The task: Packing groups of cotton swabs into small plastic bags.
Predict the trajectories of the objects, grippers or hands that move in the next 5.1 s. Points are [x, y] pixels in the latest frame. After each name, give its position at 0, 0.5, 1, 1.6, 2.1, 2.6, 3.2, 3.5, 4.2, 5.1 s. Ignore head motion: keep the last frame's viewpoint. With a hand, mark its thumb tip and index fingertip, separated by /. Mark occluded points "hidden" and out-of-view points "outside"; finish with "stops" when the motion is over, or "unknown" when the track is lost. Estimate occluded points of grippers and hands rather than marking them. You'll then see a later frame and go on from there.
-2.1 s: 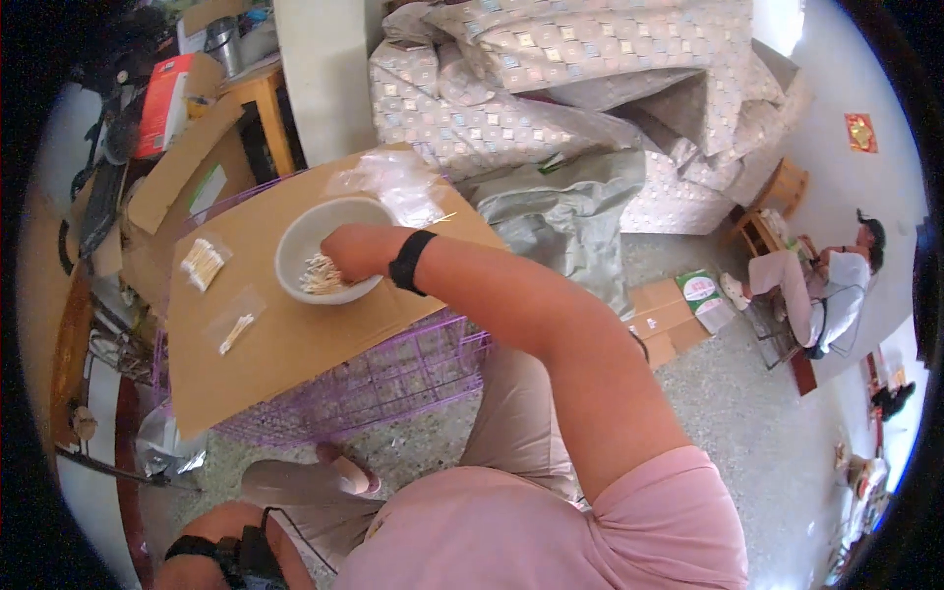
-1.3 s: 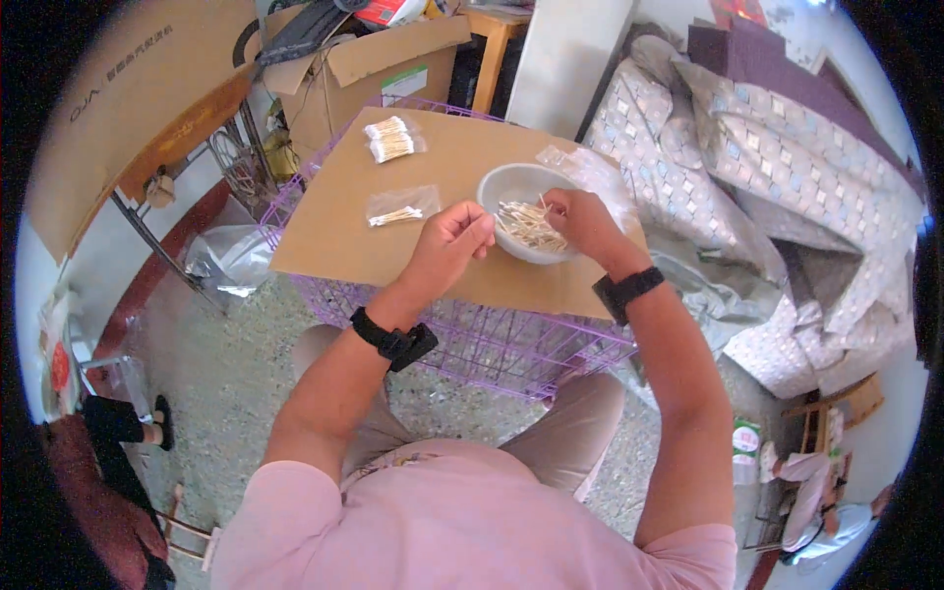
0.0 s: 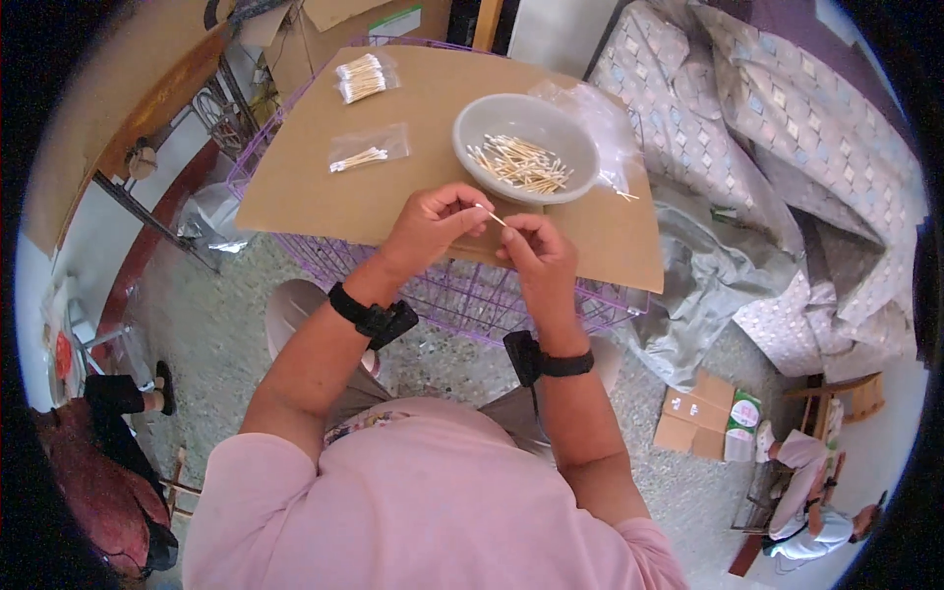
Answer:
wooden cotton swab: [496, 218] [483, 219] [481, 237] [478, 244] [449, 206] [449, 203] [436, 198] [422, 188] [404, 163] [426, 172]
wooden cotton swab: hidden hidden hidden hidden hidden hidden hidden [592, 191] [571, 198] [587, 200]
left hand: [482, 215]/[487, 212] [472, 210]/[480, 211] [468, 220]/[479, 228] [477, 237]/[486, 238] [447, 198]/[465, 206] [470, 202]/[485, 201] [461, 196]/[471, 199] [449, 187]/[459, 187] [425, 159]/[436, 158] [433, 172]/[436, 158]
right hand: [510, 231]/[509, 226] [492, 241]/[493, 233] [490, 250]/[494, 243] [482, 259]/[493, 254] [540, 224]/[541, 209] [527, 171]/[527, 171] [556, 154]/[560, 152] [591, 211]/[596, 211] [571, 217]/[574, 218] [562, 204]/[559, 209]

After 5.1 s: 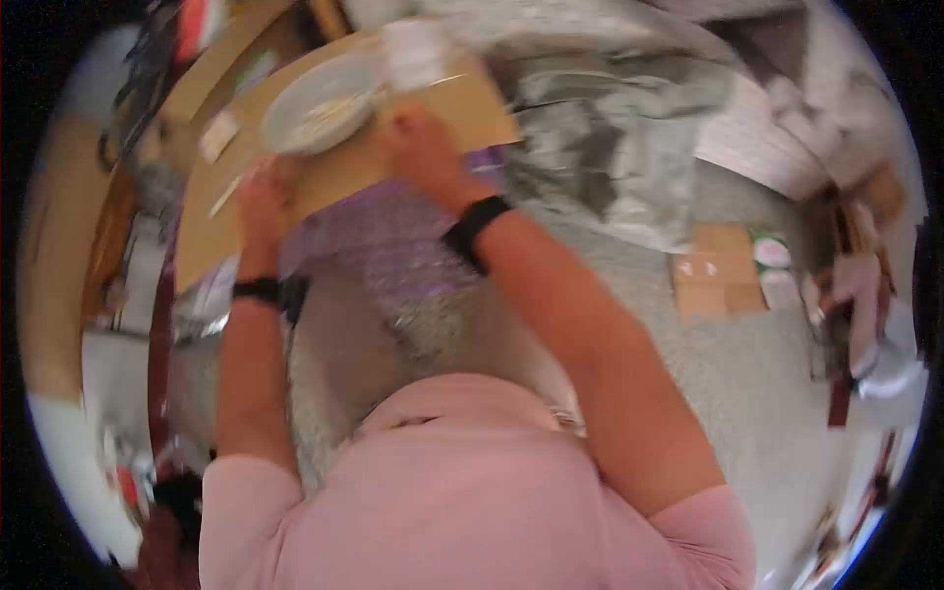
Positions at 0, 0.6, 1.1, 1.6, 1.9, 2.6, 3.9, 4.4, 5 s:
wooden cotton swab: [266, 177] [276, 174] [282, 177] [289, 178] [292, 176] [278, 168] [259, 189] [201, 205] hidden
wooden cotton swab: [396, 112] [410, 106] [418, 106] [419, 109] [419, 111] [520, 85] [482, 240] [482, 242] [494, 195]
left hand: [279, 174]/[278, 161] [287, 163]/[296, 159] [290, 165]/[301, 161] [296, 167]/[306, 164] [296, 162]/[305, 158] [287, 158]/[294, 157] [269, 179]/[278, 177] [213, 193]/[222, 185] unknown
right hand: [386, 129]/[392, 135] [408, 125]/[414, 126] [414, 128]/[420, 129] [418, 129]/[426, 131] [418, 129]/[424, 133] [505, 101]/[507, 106] [474, 251]/[471, 255] [476, 252]/[470, 256] [502, 215]/[512, 220]

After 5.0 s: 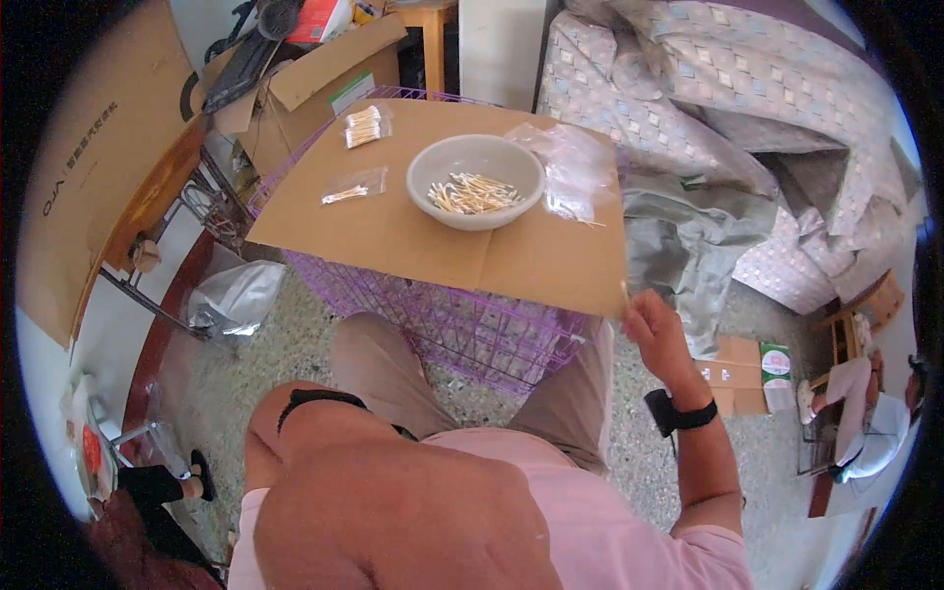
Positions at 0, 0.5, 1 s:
wooden cotton swab: [627, 294] [596, 37] [533, 110]
right hand: [632, 310]/[636, 315] [593, 45]/[583, 49] [533, 114]/[530, 120]

